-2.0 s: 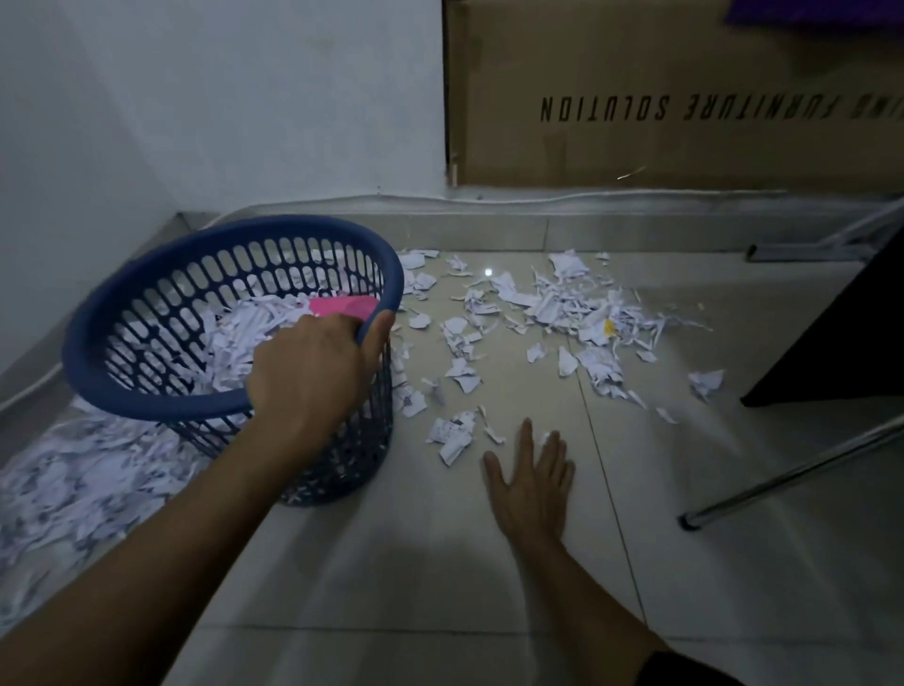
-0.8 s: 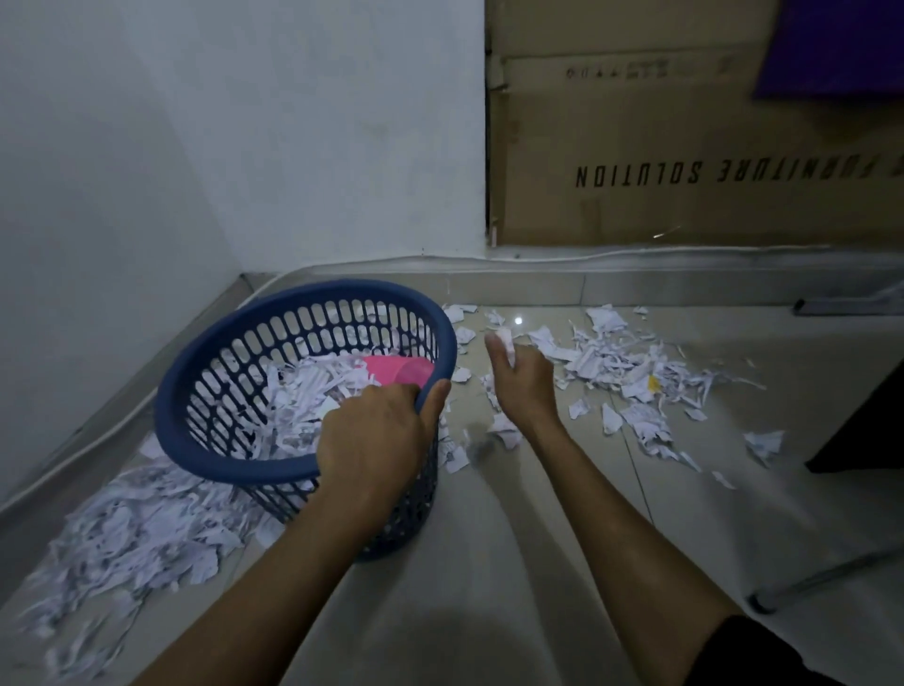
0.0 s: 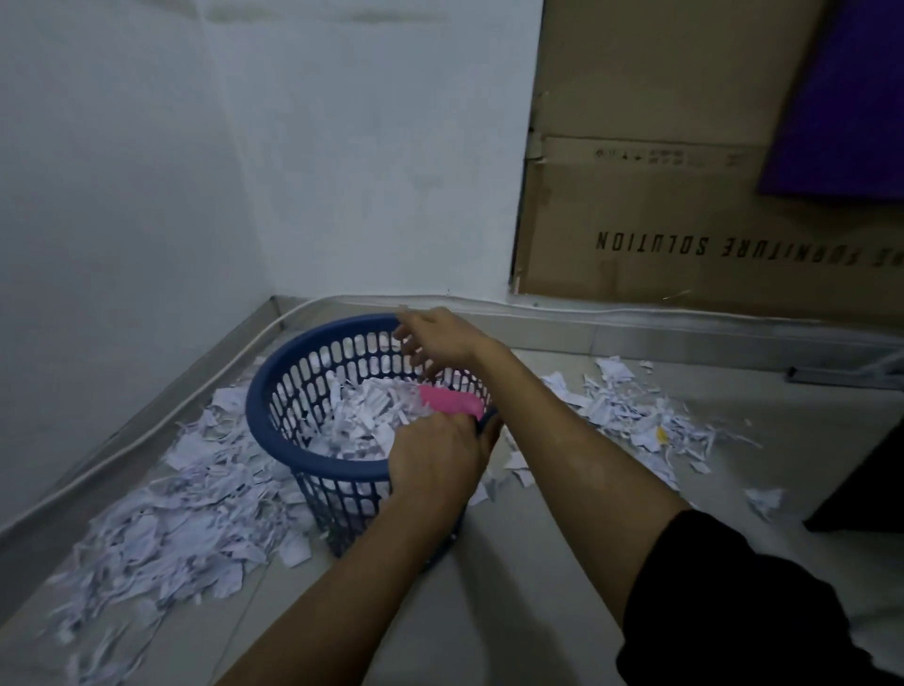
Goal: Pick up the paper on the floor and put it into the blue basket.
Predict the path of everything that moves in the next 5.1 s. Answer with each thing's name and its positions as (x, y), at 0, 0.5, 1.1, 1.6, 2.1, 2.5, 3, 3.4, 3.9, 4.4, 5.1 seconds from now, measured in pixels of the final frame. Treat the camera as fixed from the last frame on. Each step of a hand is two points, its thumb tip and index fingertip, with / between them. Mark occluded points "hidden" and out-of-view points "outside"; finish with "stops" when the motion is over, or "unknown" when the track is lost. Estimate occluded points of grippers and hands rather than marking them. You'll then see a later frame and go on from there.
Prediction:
blue plastic basket: (370, 427) (440, 406) (480, 382) (490, 363) (495, 355) (499, 353) (502, 355) (500, 353) (497, 352) (496, 353) (484, 361)
handful of torn white paper: (652, 473) (652, 473) (652, 473) (652, 473) (653, 462) (611, 462) (616, 464) (616, 464) (616, 458) (609, 455) (635, 327)
left hand: (500, 414)/(460, 433) (564, 392)/(521, 403) (586, 379)/(543, 395) (586, 362)/(546, 381) (587, 352)/(549, 371) (587, 353)/(552, 369) (587, 353)/(548, 371) (587, 356)/(548, 371) (585, 356)/(547, 367) (586, 356)/(547, 370) (580, 362)/(549, 374)
right hand: (396, 310)/(396, 344) (615, 356)/(608, 368) (644, 485)/(676, 475) (683, 484)/(728, 476) (643, 456)/(678, 448) (601, 466)/(622, 447) (646, 465)/(664, 456) (639, 458)/(669, 452) (598, 456)/(635, 436) (601, 474)/(608, 472) (622, 329)/(618, 326)

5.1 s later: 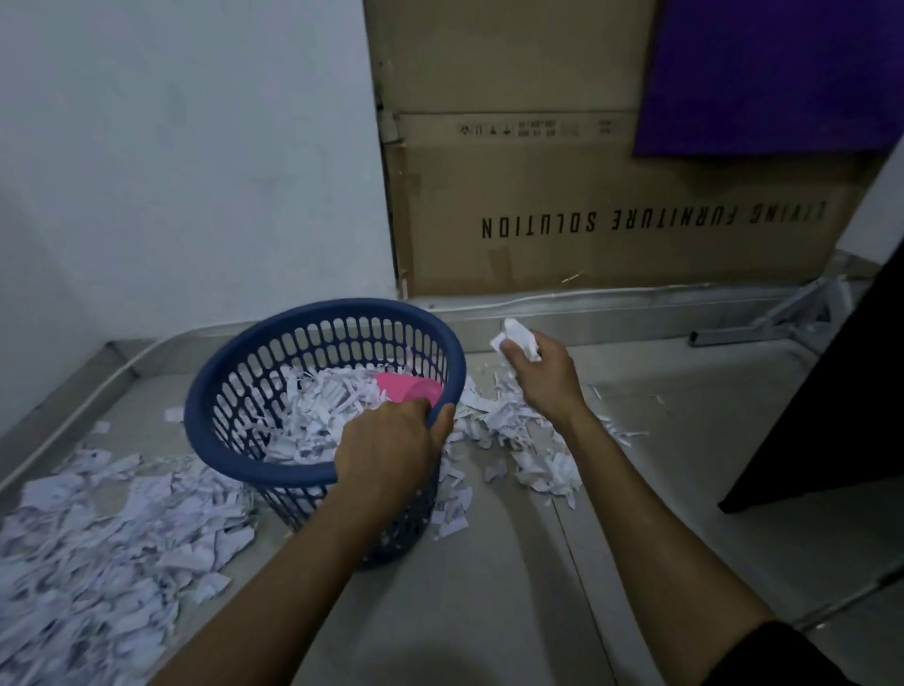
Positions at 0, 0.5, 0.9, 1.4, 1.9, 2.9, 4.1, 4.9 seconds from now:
blue plastic basket: (329, 419) (322, 434) (317, 431) (322, 420) (333, 410) (327, 413) (334, 420) (345, 395)
handful of torn white paper: (516, 339) (330, 373) hidden hidden hidden hidden hidden hidden
handful of white shreds with a yellow scrap: (548, 467) (548, 467) (548, 467) (548, 467) (559, 436) (521, 360) (340, 362) (340, 362)
small white paper strip: (650, 533) (650, 533) (650, 533) (650, 533) (650, 533) (650, 533) (650, 533) (564, 502)
left hand: (451, 398)/(420, 415) (428, 426)/(402, 430) (442, 402)/(407, 415) (459, 382)/(426, 394) (467, 386)/(427, 410) (461, 385)/(422, 405) (459, 387)/(422, 408) (469, 359)/(431, 380)
right hand: (504, 341)/(503, 335) (310, 320)/(337, 339) (415, 287)/(408, 305) (547, 421)/(570, 411) (526, 453)/(573, 426) (507, 373)/(511, 379) (415, 289)/(413, 300) (563, 507)/(565, 503)

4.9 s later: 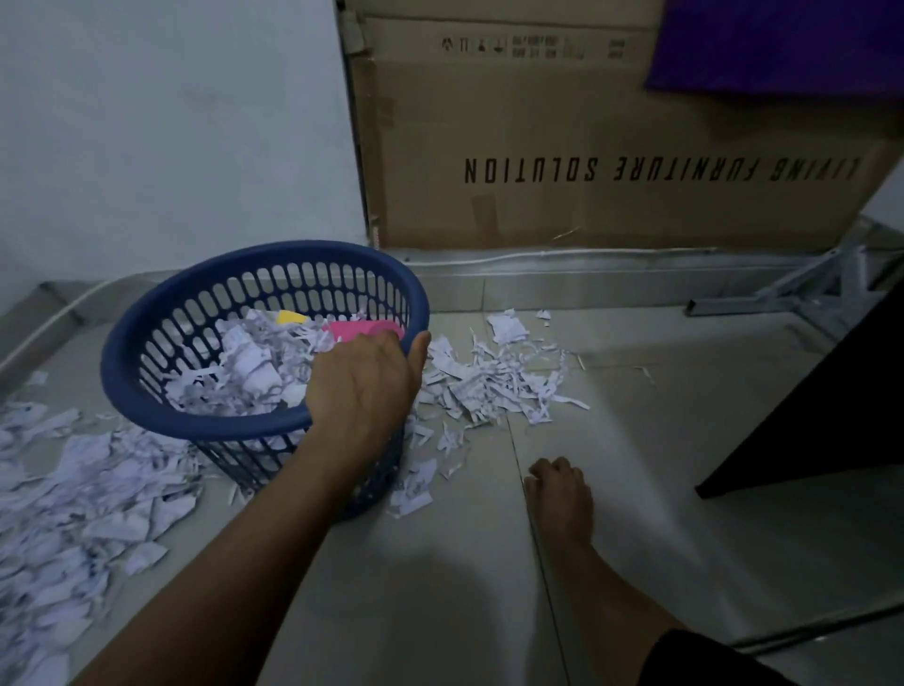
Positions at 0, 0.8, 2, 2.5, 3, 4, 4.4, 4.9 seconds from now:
blue plastic basket: (271, 368) (271, 368) (284, 355) (275, 351) (281, 360) (306, 343) (332, 328) (339, 317)
handful of white paper shreds: (487, 386) (487, 386) (473, 384) (486, 385) (482, 254) hidden hidden hidden
left hand: (424, 329)/(382, 350) (421, 331)/(387, 356) (423, 295)/(407, 297) (434, 291)/(407, 302) (433, 307)/(412, 317) (404, 350)/(384, 358) (409, 337)/(394, 344) (400, 341)/(383, 350)
right hand: (532, 485)/(534, 481) (396, 262)/(392, 260) (450, 391)/(488, 364) (495, 398)/(500, 400) (482, 274)/(487, 278) (374, 205)/(378, 223) (496, 345)/(489, 353) (445, 431)/(482, 390)

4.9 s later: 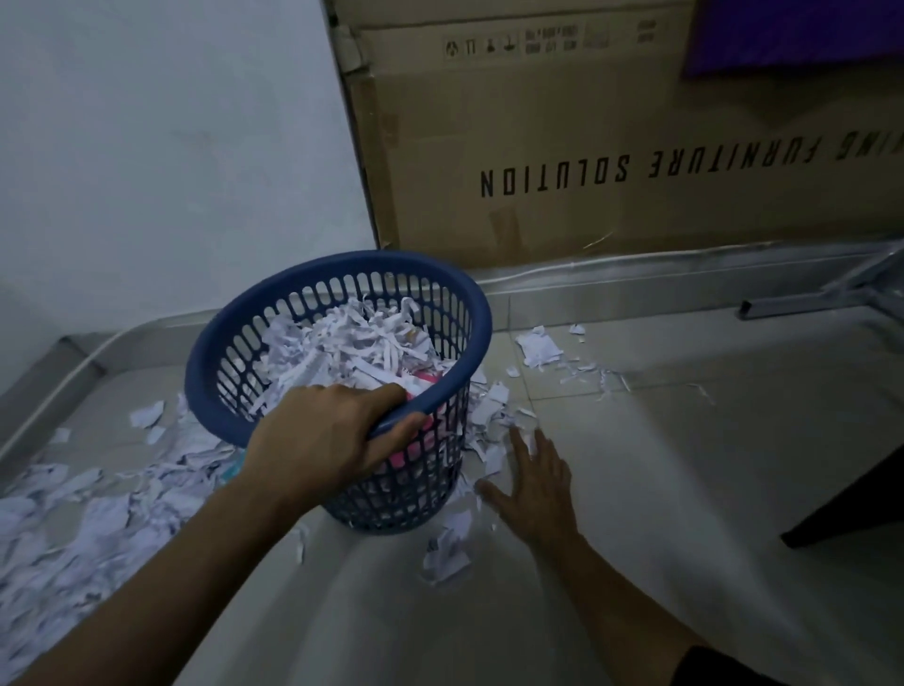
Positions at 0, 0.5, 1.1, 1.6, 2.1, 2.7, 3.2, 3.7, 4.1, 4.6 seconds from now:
blue plastic basket: (346, 385) (350, 372) (354, 376) (351, 392) (336, 399) (351, 367) (387, 333) (387, 315) (381, 314) (351, 338)
crumpled bunch of white paper strips: (490, 421) (484, 399) (514, 409) (494, 226) hidden hidden hidden hidden hidden hidden
pinch of white paper bits: (593, 375) (593, 375) (593, 375) (593, 375) (593, 375) (593, 375) (593, 375) (581, 363) (562, 379) (563, 305)
left hand: (419, 411)/(400, 415) (412, 416)/(393, 420) (429, 415)/(406, 418) (457, 400)/(425, 399) (443, 390)/(412, 399) (480, 337)/(440, 350) (478, 320)/(441, 340) (474, 309)/(441, 335) (477, 314)/(445, 331) (470, 318)/(436, 332)
right hand: (479, 479)/(517, 427) (464, 426)/(489, 382) (504, 441)/(513, 443) (499, 221)/(484, 234) (389, 252)/(399, 280) (620, 400)/(633, 391) (649, 386)/(688, 378) (561, 372)/(599, 344) (557, 386)/(567, 387) (552, 305)/(550, 335)

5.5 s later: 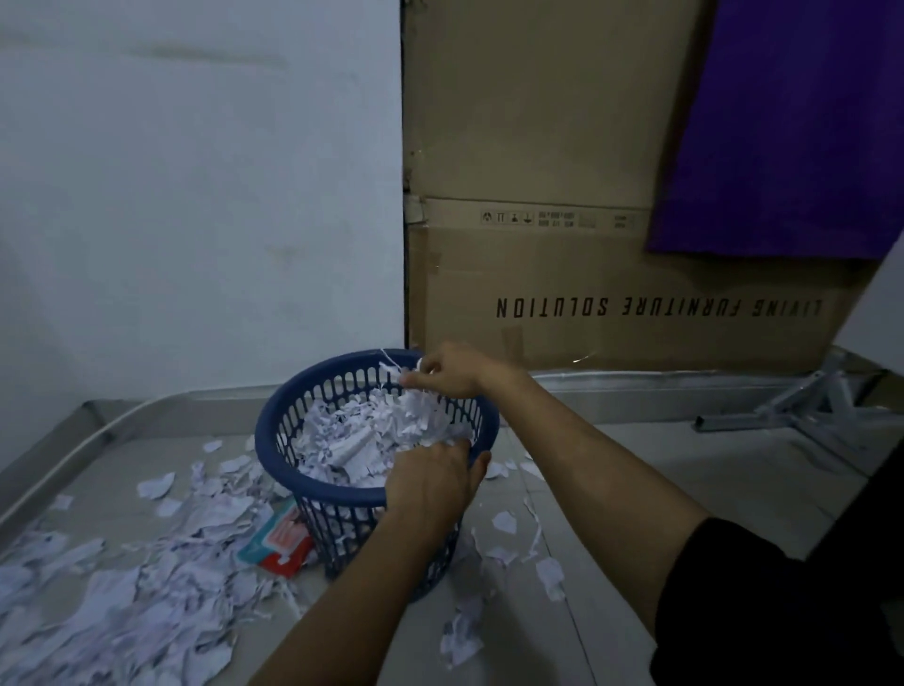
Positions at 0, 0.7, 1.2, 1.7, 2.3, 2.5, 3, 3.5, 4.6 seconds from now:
blue plastic basket: (379, 460) (376, 460) (385, 454) (380, 441) (379, 446) (382, 447) (385, 444) (383, 443) (373, 455)
bunch of torn white paper pieces: (462, 635) (462, 635) (462, 635) (462, 635) (444, 685) (450, 646) (500, 544) (486, 549) (408, 361)
left hand: (485, 447)/(455, 441) (491, 443)/(460, 443) (499, 440)/(464, 444) (476, 419)/(444, 426) (477, 432)/(443, 439) (479, 440)/(444, 442) (478, 440)/(443, 445) (479, 441)/(444, 445) (470, 450)/(439, 449)
right hand: (395, 375)/(426, 395) (422, 359)/(431, 366) (513, 536)/(535, 511) (443, 608)/(452, 557) (428, 676)/(429, 624) (441, 634)/(448, 592) (460, 565)/(489, 517) (471, 558)/(482, 553) (397, 333)/(395, 365)

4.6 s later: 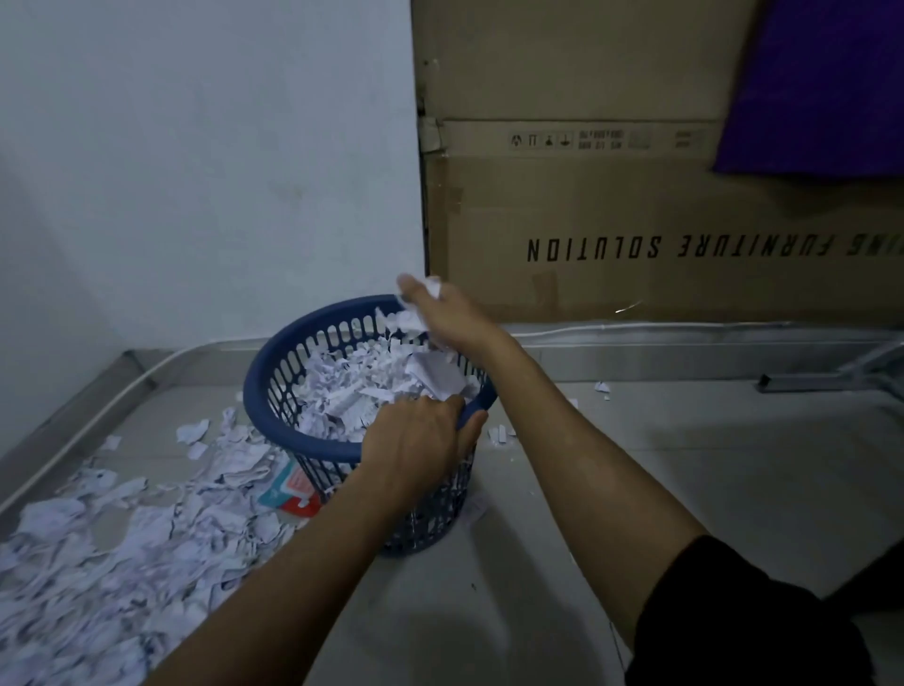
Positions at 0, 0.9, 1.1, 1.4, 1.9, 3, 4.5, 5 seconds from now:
blue plastic basket: (376, 410) (384, 411) (385, 409) (386, 406) (386, 402) (385, 401) (419, 367) (408, 371)
torn white paper scrap: hidden (571, 537) (557, 524) (537, 505) hidden hidden hidden hidden
left hand: (482, 408)/(450, 405) (496, 401)/(460, 407) (498, 401)/(462, 405) (497, 403)/(461, 410) (497, 400)/(462, 408) (503, 389)/(473, 386) (516, 345)/(496, 309) (520, 344)/(501, 306)
right hand: (401, 276)/(401, 312) (549, 544)/(571, 522) (547, 547)/(567, 541) (527, 509)/(541, 521) (476, 496)/(490, 496) (531, 307)/(515, 329) (566, 414)/(570, 412) (545, 422)/(552, 402)

